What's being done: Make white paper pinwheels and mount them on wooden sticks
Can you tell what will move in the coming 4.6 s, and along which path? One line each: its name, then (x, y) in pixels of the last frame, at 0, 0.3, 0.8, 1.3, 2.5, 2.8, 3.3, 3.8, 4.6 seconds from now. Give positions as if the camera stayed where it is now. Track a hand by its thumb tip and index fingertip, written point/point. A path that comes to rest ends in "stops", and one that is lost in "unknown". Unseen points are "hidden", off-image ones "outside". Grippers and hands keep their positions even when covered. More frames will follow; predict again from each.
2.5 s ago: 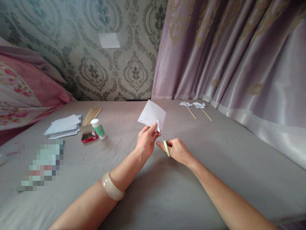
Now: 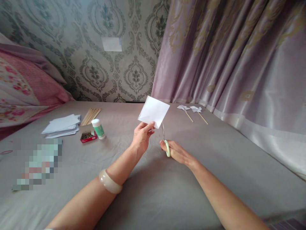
white paper square: (153, 112) (154, 113) (155, 115) (155, 115) (157, 116) (157, 116) stops

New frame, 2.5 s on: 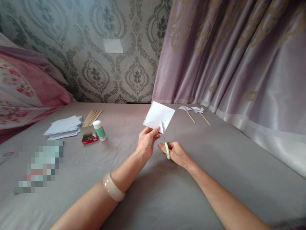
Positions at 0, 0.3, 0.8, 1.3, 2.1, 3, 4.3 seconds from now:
white paper square: (159, 117) (159, 117) (159, 119) (159, 119) (158, 120) (160, 118) (160, 144)
green-handled scissors: (165, 142) (166, 141) (166, 141) (166, 141) (166, 141) (166, 141) (178, 132)
left hand: (162, 128)/(158, 130) (162, 127)/(158, 130) (162, 127)/(157, 131) (161, 127)/(157, 130) (162, 127)/(158, 128) (161, 127)/(156, 129) (157, 139)/(158, 137)
right hand: (157, 145)/(168, 154) (158, 145)/(168, 153) (158, 144)/(168, 153) (159, 145)/(168, 153) (158, 144)/(167, 153) (158, 146)/(168, 153) (168, 140)/(169, 140)

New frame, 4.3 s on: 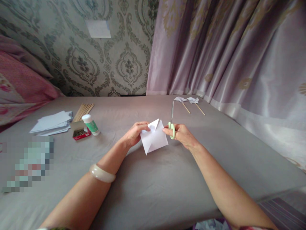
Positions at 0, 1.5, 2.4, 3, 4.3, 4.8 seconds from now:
white paper square: (154, 136) (146, 114) stops
green-handled scissors: (172, 123) (162, 132) (160, 134) (159, 134) (159, 138) (207, 133)
left hand: (150, 131)/(152, 129) (149, 120)/(147, 119) (150, 119)/(148, 118) (150, 119)/(148, 118) (149, 119)/(147, 118) (145, 121)/(145, 113)
right hand: (162, 131)/(163, 131) (157, 135)/(163, 147) (154, 138)/(164, 150) (154, 140)/(163, 149) (153, 148)/(166, 150) (195, 138)/(209, 146)

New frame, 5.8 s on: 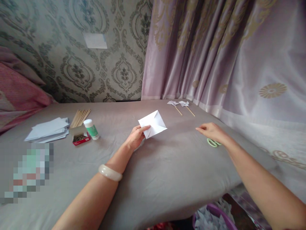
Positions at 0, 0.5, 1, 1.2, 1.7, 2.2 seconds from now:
white paper square: (153, 124) (152, 132) (152, 134) stops
left hand: (151, 127)/(152, 125) (149, 130)/(147, 128) (147, 136)/(147, 128) (148, 136)/(148, 128) (147, 136)/(149, 136) (123, 125)/(125, 126)
right hand: (195, 130)/(198, 133) (157, 131)/(158, 132) (159, 134)/(160, 129) (159, 134)/(156, 130) (154, 137)/(152, 137) (153, 139)/(151, 136)

